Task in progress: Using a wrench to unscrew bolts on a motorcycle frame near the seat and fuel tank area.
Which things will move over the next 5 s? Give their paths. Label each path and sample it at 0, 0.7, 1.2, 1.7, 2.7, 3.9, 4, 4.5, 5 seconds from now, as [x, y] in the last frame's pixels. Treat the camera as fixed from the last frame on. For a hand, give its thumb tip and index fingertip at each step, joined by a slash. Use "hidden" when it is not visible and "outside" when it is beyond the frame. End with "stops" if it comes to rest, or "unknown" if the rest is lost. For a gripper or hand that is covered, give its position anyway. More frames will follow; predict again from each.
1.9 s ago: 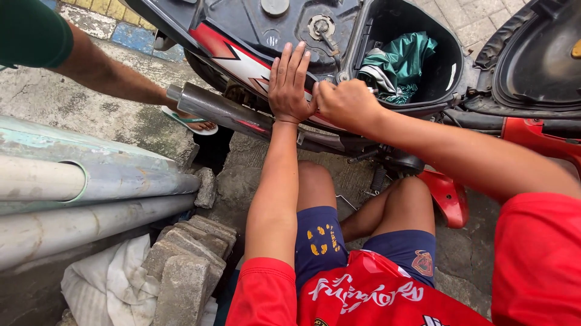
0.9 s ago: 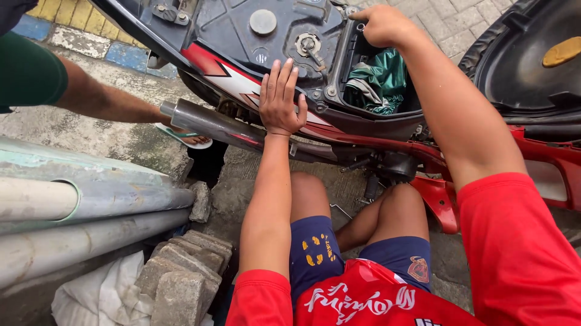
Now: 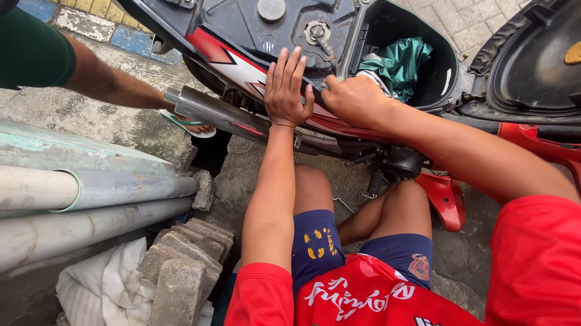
metal socket wrench: [329, 86] [337, 117] [337, 84] [336, 102] hidden [343, 105] [343, 103] [333, 94] [345, 103]
right hand: [336, 96]/[338, 98] [341, 118]/[352, 128] [346, 93]/[351, 105] [334, 100]/[349, 110] [327, 86]/[338, 94] [354, 105]/[362, 110] [362, 102]/[364, 105] [346, 90]/[347, 92] [361, 106]/[362, 109]

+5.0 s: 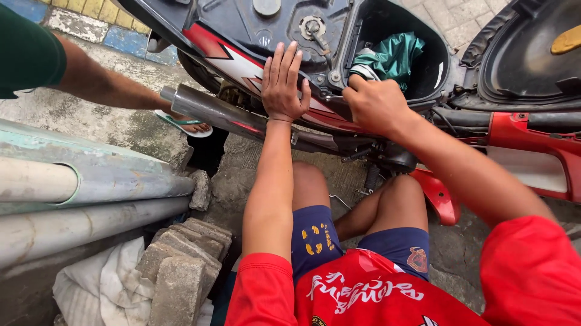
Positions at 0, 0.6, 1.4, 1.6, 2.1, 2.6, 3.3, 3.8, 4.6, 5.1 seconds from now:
metal socket wrench: [341, 97] [334, 97] [325, 89] [323, 88] [341, 103] [346, 90] [354, 71] [334, 77] [334, 98] [361, 6]
right hand: [356, 99]/[358, 102] [343, 100]/[351, 103] [323, 85]/[332, 93] [329, 84]/[334, 89] [353, 102]/[361, 105] [328, 86]/[335, 93] [368, 75]/[373, 75] [348, 89]/[350, 90] [343, 100]/[350, 101] [372, 8]/[378, 9]

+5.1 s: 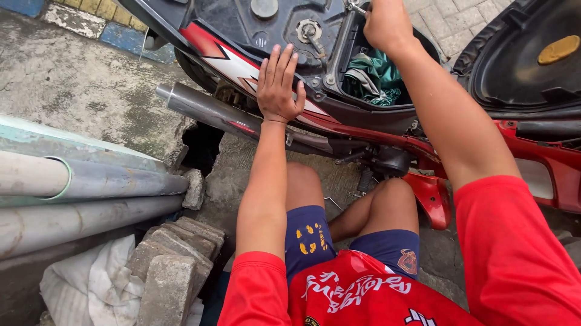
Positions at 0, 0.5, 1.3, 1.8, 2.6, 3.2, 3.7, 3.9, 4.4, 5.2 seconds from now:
metal socket wrench: [359, 10] [332, 101] [325, 93] [404, 15] [354, 30] [368, 26] [379, 75] [371, 58] [342, 28] [344, 21]
left hand: [302, 81]/[298, 54] [300, 79]/[296, 53] [301, 78]/[296, 51] [302, 78]/[298, 51] [332, 91]/[328, 65] [322, 101]/[328, 71] [341, 42]/[339, 29] [344, 40]/[333, 26] [349, 25]/[336, 13] [355, 22]/[340, 10]
right hand: [369, 12]/[374, 13] [343, 98]/[352, 99] [339, 92]/[341, 100] [387, 11]/[401, 14] [359, 35]/[358, 32] [372, 28]/[373, 27] [368, 82]/[371, 77] [359, 66]/[363, 62] [342, 36]/[342, 32] [347, 28]/[345, 27]

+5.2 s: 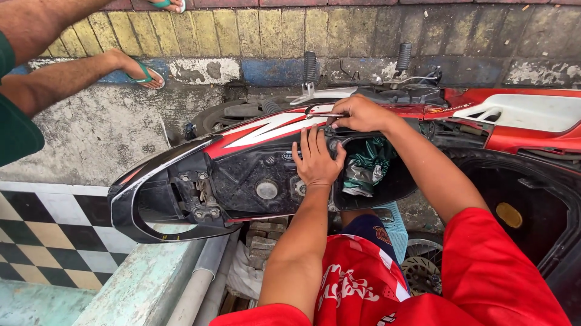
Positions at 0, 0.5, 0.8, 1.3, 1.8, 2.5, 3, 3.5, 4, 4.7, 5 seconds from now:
metal socket wrench: [328, 115] [325, 115] [328, 114] [326, 116] [327, 113] [327, 116] [326, 115] [341, 92] [340, 123] [337, 130] [331, 118]
right hand: [333, 127]/[330, 122] [328, 127]/[327, 119] [332, 127]/[333, 122] [331, 129]/[333, 123] [331, 127]/[331, 120] [326, 128]/[334, 124] [327, 127]/[330, 121] [355, 100]/[347, 97] [349, 121]/[347, 123] [354, 133]/[346, 132] [315, 130]/[319, 131]

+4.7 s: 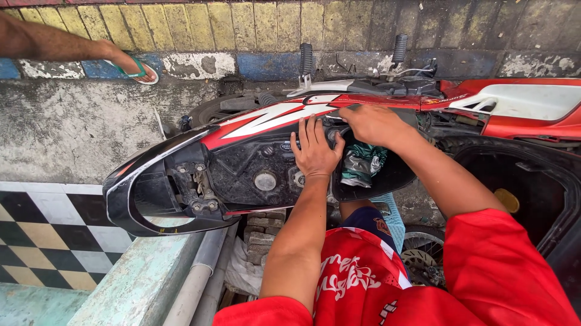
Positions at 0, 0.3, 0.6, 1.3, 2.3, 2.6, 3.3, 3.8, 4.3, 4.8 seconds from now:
metal socket wrench: [336, 118] [331, 106] [325, 93] [340, 115] [344, 120] [340, 118] [340, 100] [340, 118] [343, 119] [347, 121]
left hand: [335, 134]/[320, 121] [340, 133]/[324, 121] [322, 132]/[310, 116] [311, 128]/[307, 116] [311, 128]/[308, 117] [311, 128]/[308, 117] [310, 127]/[307, 116] [310, 128]/[306, 116] [312, 132]/[307, 117] [309, 128]/[306, 116]
right hand: [353, 120]/[345, 120] [314, 120]/[318, 120] [351, 101]/[342, 97] [349, 112]/[344, 113] [353, 122]/[351, 118] [348, 119]/[345, 118] [350, 106]/[349, 101] [350, 122]/[346, 118] [311, 115]/[309, 117] [358, 126]/[352, 118]

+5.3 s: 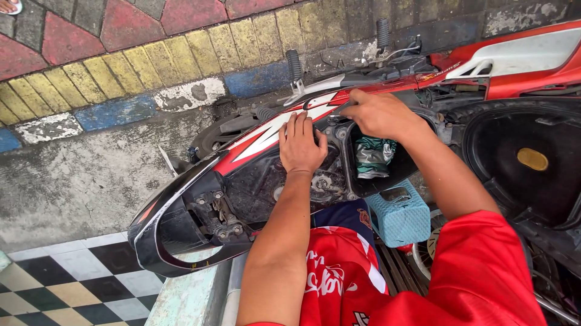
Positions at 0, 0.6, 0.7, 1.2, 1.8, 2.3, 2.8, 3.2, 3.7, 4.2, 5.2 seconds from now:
metal socket wrench: [339, 115] [340, 105] [344, 105] [338, 116] [341, 104] [339, 117] [342, 116] [345, 116] [344, 112] [344, 107] [316, 100]
right hand: [352, 115]/[348, 117] [340, 106]/[338, 103] [355, 105]/[349, 102] [351, 123]/[349, 121] [354, 107]/[351, 104] [349, 118]/[351, 119] [327, 117]/[329, 116] [358, 116]/[353, 113] [304, 127]/[307, 120] [356, 107]/[354, 105] [333, 105]/[329, 107]

